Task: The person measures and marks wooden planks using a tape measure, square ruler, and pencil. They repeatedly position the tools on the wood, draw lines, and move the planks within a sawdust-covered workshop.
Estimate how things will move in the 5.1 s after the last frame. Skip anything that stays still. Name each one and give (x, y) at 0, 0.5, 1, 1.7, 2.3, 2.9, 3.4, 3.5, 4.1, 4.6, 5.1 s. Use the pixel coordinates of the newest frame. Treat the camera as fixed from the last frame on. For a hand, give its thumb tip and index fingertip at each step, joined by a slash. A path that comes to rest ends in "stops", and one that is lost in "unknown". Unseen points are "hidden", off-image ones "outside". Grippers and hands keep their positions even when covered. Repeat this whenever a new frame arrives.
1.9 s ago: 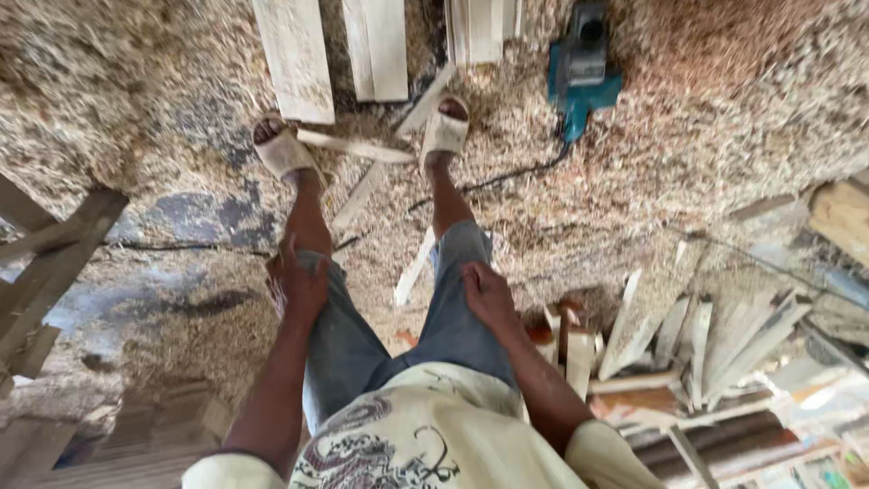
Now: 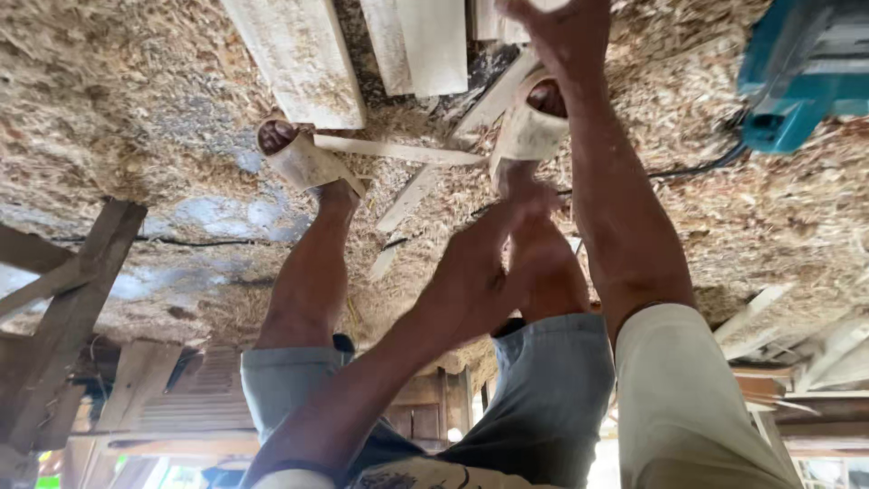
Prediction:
long pale wooden plank: (513, 22) (511, 7) (446, 162) outside outside outside outside outside outside outside outside
left hand: (544, 235)/(535, 183) (477, 220)/(476, 188) (443, 190)/(440, 161) (346, 453)/(346, 382) outside outside outside outside outside outside outside

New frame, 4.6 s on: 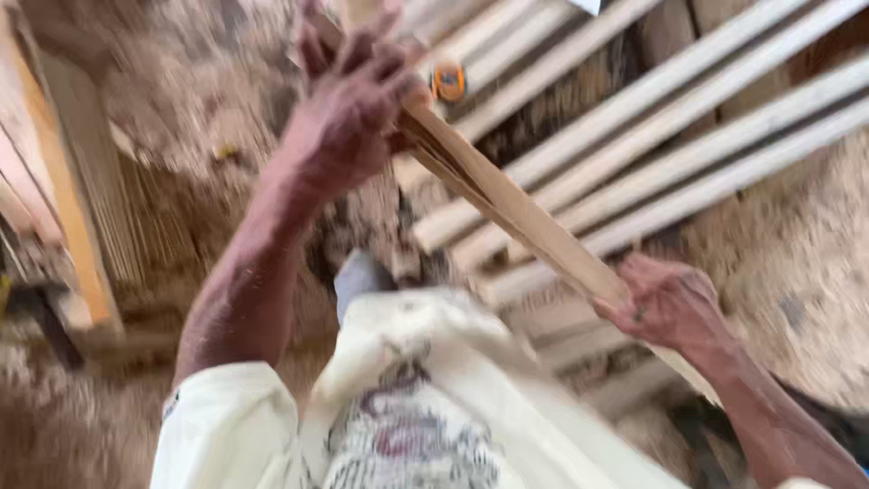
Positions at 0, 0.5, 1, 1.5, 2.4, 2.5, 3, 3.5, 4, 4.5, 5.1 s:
long pale wooden plank: (530, 224) (543, 110) (524, 108) (517, 95) (535, 104) (537, 106) (532, 94) (526, 89) (507, 60) (505, 72) (446, 165)
orange and black tape measure: (449, 83) (449, 83) (449, 83) (449, 83) (449, 83) (449, 83) (449, 83) (449, 83) (424, 103) (398, 123) (273, 220)
left hand: (432, 150)/(441, 122) outside outside outside outside outside outside outside outside outside (285, 137)/(287, 116)
right hand: (595, 308)/(626, 284) (573, 176)/(605, 160) (557, 161)/(590, 147) unknown

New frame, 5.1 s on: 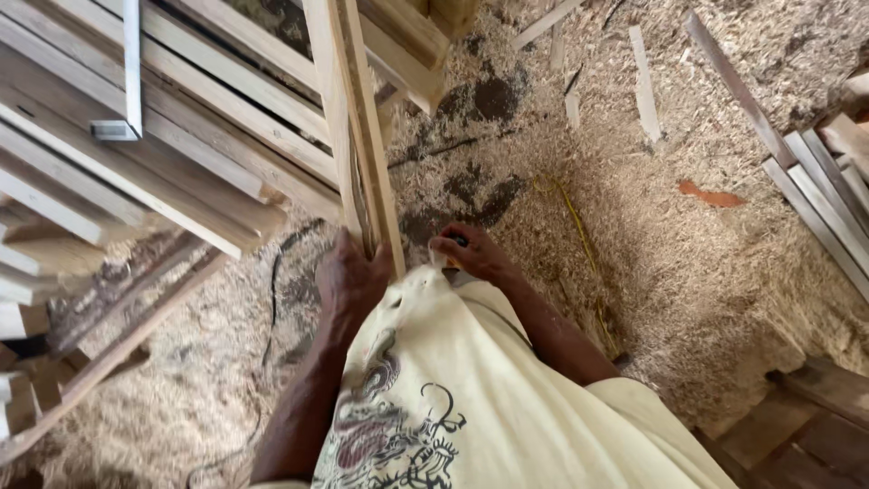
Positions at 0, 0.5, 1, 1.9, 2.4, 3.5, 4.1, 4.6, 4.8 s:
long pale wooden plank: (346, 95) (395, 121) (409, 107) (365, 7) (260, 85) (256, 130) (103, 228) (123, 241) (115, 201)
orange and black tape measure: (455, 242) (475, 267) (501, 279) (641, 305) (593, 7) hidden (368, 85) (415, 82) (382, 63)
left hand: (381, 247)/(363, 252) (412, 238)/(415, 242) (435, 224)/(431, 236) outside/(328, 7) (196, 194)/(207, 184) (95, 310)/(134, 311) outside/(15, 345) (57, 377)/(72, 365) (63, 331)/(84, 318)
right hand: (437, 245)/(439, 249) (455, 270)/(457, 266) (509, 249)/(495, 264) (640, 255)/(634, 256) outside outside (325, 34)/(352, 42) (378, 50)/(392, 71) (341, 37)/(365, 54)

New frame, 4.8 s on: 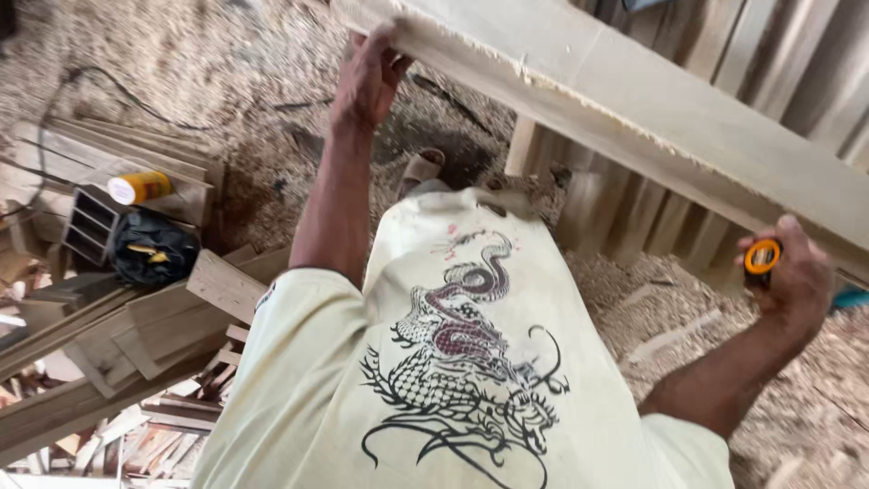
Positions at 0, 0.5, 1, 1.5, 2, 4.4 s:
long pale wooden plank: (625, 115) (647, 111) (706, 155) stops
orange and black tape measure: (762, 259) (707, 175) (623, 159) (509, 137) (512, 73) outside
left hand: (392, 25)/(392, 18) (438, 116)/(434, 111) (561, 243)/(565, 186) (492, 144)/(502, 140) (504, 76)/(501, 69) outside
right hand: (786, 222)/(764, 237) (677, 180)/(721, 159) (541, 266)/(556, 216) (673, 264)/(674, 268) (714, 193)/(689, 197) (733, 191)/(705, 192)

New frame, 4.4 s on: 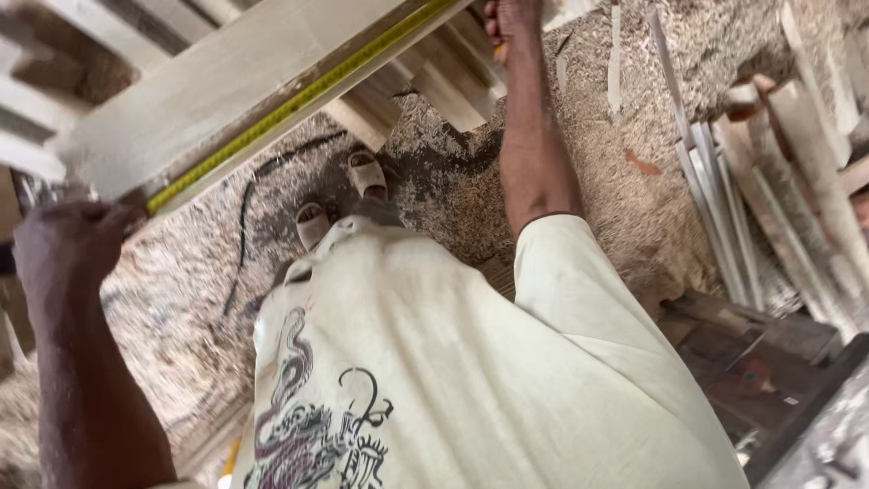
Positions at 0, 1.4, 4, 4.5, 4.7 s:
orange and black tape measure: (133, 211) (94, 253) (165, 201) (173, 202) (176, 203)
short yellow-orange pencil: (500, 52) hidden (394, 245) (257, 145) (215, 159)
left hand: (134, 209)/(116, 210) (105, 227)/(81, 239) (151, 201)/(147, 203) unknown
right hand: outside (343, 290)/(350, 291) (396, 220)/(394, 233) (239, 150)/(249, 154) (200, 160)/(209, 165)

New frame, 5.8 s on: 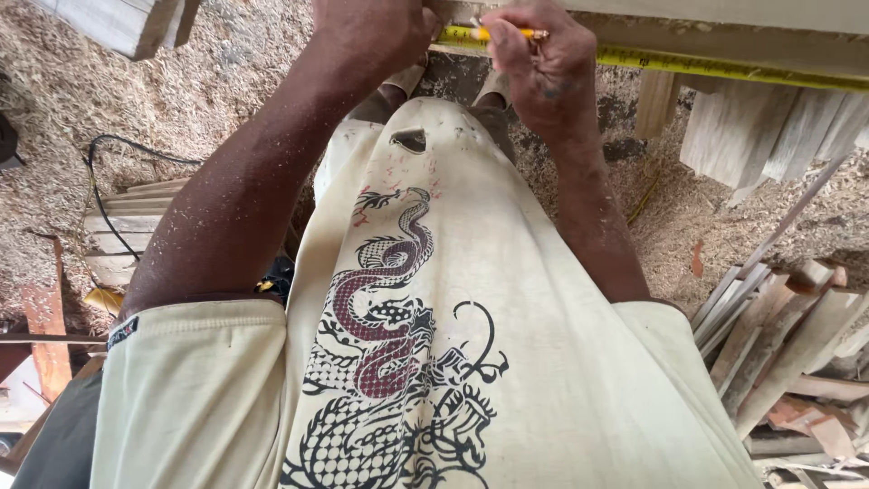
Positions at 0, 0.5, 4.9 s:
short yellow-orange pencil: (513, 34) (518, 29) (834, 269)
right hand: (507, 28)/(498, 29) (509, 19)/(505, 22) (839, 253)/(834, 245)

